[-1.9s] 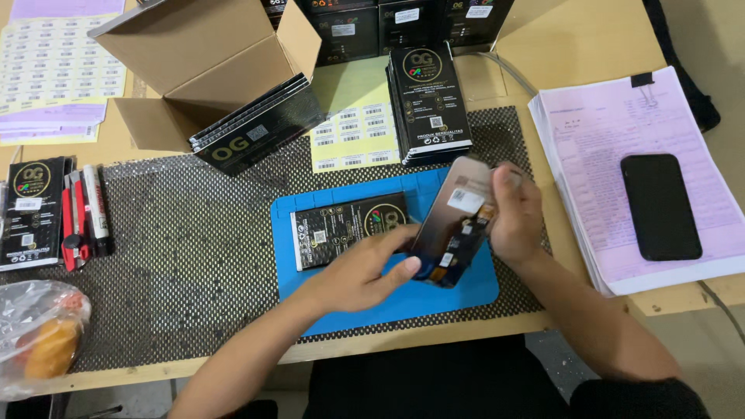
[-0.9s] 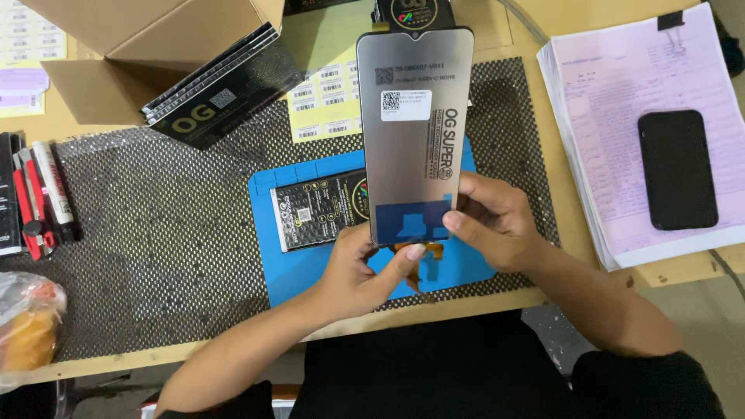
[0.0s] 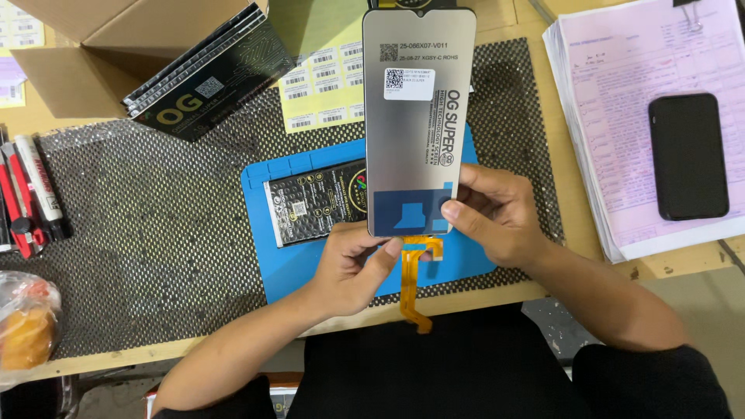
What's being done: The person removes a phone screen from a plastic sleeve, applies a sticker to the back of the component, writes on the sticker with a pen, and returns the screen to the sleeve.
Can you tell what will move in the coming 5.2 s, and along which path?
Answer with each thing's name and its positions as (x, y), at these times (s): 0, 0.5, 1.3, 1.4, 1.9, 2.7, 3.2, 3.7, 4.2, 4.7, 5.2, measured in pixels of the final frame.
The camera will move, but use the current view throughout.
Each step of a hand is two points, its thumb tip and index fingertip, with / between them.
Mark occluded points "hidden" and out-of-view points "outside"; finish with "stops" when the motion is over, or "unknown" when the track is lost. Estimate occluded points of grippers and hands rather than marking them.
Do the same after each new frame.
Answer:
phone screen with orange flex cable: (417, 123) (417, 118) (567, 10) (572, 5) (513, 34) (417, 113) (383, 158) (360, 204) (343, 186) (357, 120) (412, 140)
clear protective film with OG logo: hidden hidden hidden hidden hidden hidden hidden hidden (346, 185) (357, 120) (412, 140)
left hand: (401, 243)/(424, 237) (415, 238)/(415, 222) (414, 229)/(436, 227) (420, 235)/(438, 232) (430, 296)/(444, 276) (412, 253)/(423, 232) (401, 226)/(413, 244) (385, 255)/(408, 263) (295, 203)/(316, 203) (273, 152)/(267, 133) (382, 215)/(362, 143)
right hand: (444, 208)/(428, 169) (437, 208)/(426, 168) (530, 113)/(539, 63) (538, 106)/(547, 54) (497, 123)/(489, 88) (433, 180)/(423, 143) (422, 219)/(397, 174) (406, 244)/(370, 210) (410, 194)/(402, 173) (456, 142)/(453, 130) (502, 93)/(506, 95)

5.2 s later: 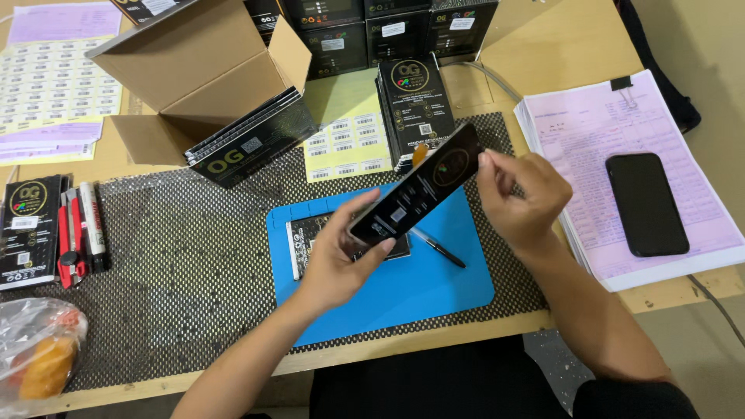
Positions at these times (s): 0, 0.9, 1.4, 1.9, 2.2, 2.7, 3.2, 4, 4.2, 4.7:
phone screen with orange flex cable: (413, 189) (362, 139) (374, 142) (383, 161) (414, 222) (397, 228) (397, 213) (379, 149) (387, 160) (397, 175)
clear protective film with OG logo: (413, 189) (419, 238) (396, 242) (407, 190) (418, 215) (398, 223) (399, 209) (418, 218) (425, 207) (403, 177)
left hand: (390, 249)/(374, 189) (353, 229)/(334, 193) (342, 227)/(322, 173) (370, 215)/(357, 161) (371, 229)/(380, 209) (334, 201)/(351, 208) (335, 199)/(355, 208) (359, 230)/(341, 184) (363, 231)/(346, 186) (370, 229)/(363, 189)
right hand: (482, 154)/(485, 156) (498, 216)/(499, 200) (479, 236)/(480, 233) (488, 183)/(492, 185) (487, 173)/(489, 182) (474, 203)/(478, 209) (476, 199)/(479, 208) (492, 171)/(490, 173) (501, 172)/(498, 176) (550, 139)/(532, 152)

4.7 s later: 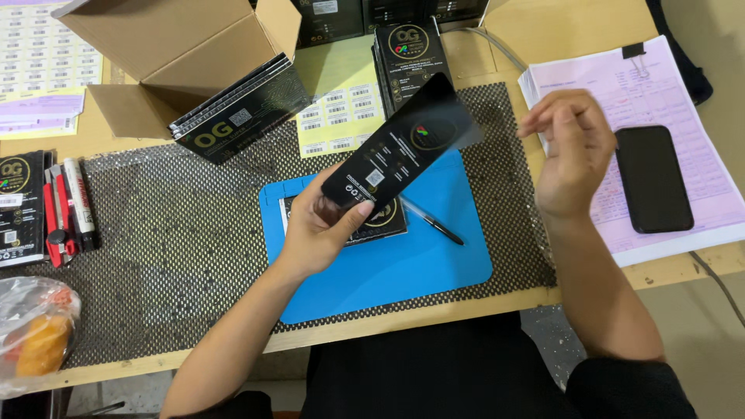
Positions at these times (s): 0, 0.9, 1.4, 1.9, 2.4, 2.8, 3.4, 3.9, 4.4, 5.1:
phone screen with orange flex cable: (396, 149) (398, 157) (404, 164) (463, 209) (382, 176) (407, 191) (403, 192) (410, 201) (393, 190) (413, 205)
clear protective film with OG logo: (402, 151) (398, 157) (404, 164) (405, 174) (406, 184) (407, 191) (403, 192) (410, 201) (393, 190) (413, 205)
left hand: (367, 206)/(360, 164) (366, 201)/(360, 161) (360, 201)/(356, 151) (395, 237)/(429, 215) (373, 221)/(383, 193) (403, 241)/(409, 197) (393, 221)/(400, 201) (393, 229)/(398, 217) (390, 218)/(395, 199) (402, 232)/(408, 212)
right hand: (560, 109)/(539, 123) (451, 161)/(431, 125) (479, 139)/(470, 118) (467, 173)/(471, 174) (430, 186)/(431, 143) (427, 230)/(391, 195) (421, 216)/(394, 199) (426, 212)/(428, 215) (411, 220)/(399, 196) (426, 191)/(418, 158)

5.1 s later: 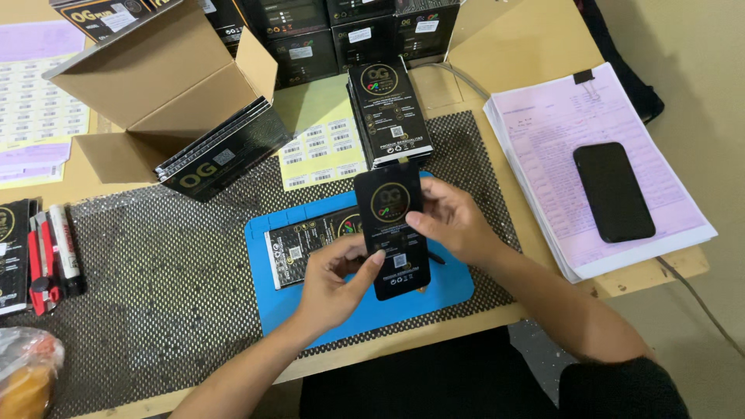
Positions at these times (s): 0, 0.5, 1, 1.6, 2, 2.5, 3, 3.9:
phone screen with orange flex cable: (392, 230) (412, 244) (408, 243) (407, 246) (416, 255) (385, 270) (369, 226) (253, 181)
clear protective film with OG logo: (392, 230) (412, 244) (408, 243) (407, 246) (416, 255) hidden hidden hidden
left hand: (383, 256)/(388, 237) (391, 268)/(397, 250) (388, 263)/(398, 242) (389, 267)/(396, 247) (395, 275)/(402, 257) (378, 272)/(400, 247) (361, 240)/(370, 221) (249, 190)/(255, 179)
right hand: (403, 217)/(395, 186) (444, 179)/(424, 196) (424, 202)/(416, 185) (424, 212)/(405, 198) (444, 170)/(450, 222) (396, 238)/(383, 237) (397, 199)/(393, 198) (309, 155)/(314, 147)

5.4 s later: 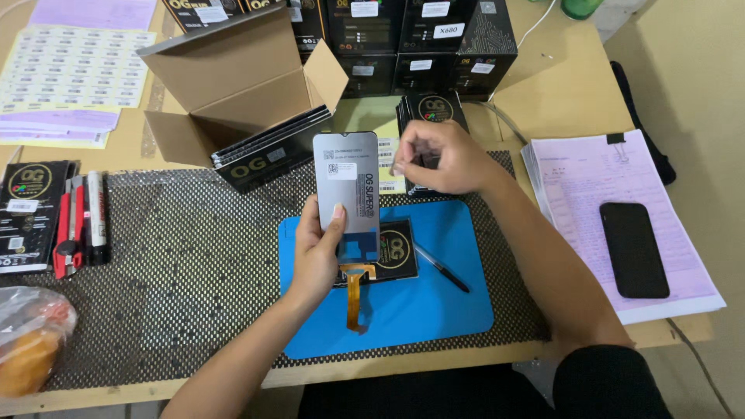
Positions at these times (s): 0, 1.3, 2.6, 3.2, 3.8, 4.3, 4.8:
phone screen with orange flex cable: (348, 198) (417, 237) (400, 236) (385, 256) stops
black and clear pen: (440, 267) (440, 267) (500, 245) (445, 235) (428, 240) stops
white barcode sticker: (396, 169) (412, 235) (393, 239) (372, 256) stops
left hand: (341, 206)/(349, 194) (415, 254)/(415, 243) (378, 229)/(388, 236) (358, 261)/(329, 232) (368, 278)/(359, 228) stops
right hand: (393, 171)/(405, 160) (418, 236)/(452, 201) (445, 253)/(463, 243) (393, 244)/(404, 239) (380, 239)/(396, 243) stops

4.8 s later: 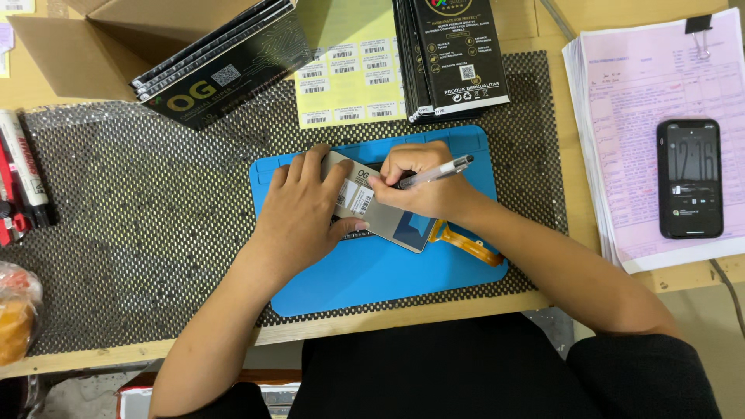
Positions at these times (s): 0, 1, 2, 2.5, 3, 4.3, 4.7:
phone screen with orange flex cable: (377, 203) (377, 202) (376, 202) (372, 199) (451, 166) (498, 71) (392, 122)
black printed plastic sleeve: (354, 232) (354, 232) (354, 232) (354, 232) (377, 210) (364, 199) (343, 196)
black and clear pen: (431, 173) (432, 173) (432, 175) (426, 160) hidden (459, 182) hidden
white barcode sticker: (362, 201) (362, 201) (361, 200) (357, 205) (449, 151) (509, 62) hidden
left hand: (363, 228)/(347, 166) (364, 227)/(348, 168) (362, 228)/(347, 166) (337, 166)/(325, 142) (392, 251)/(365, 135) (392, 201)/(365, 132) (389, 186)/(338, 117)
right hand: (374, 177)/(393, 186) (374, 174)/(392, 183) (373, 170)/(392, 184) (417, 168)/(431, 149) (469, 152)/(490, 34) (518, 91)/(624, 32) (435, 150)/(441, 96)

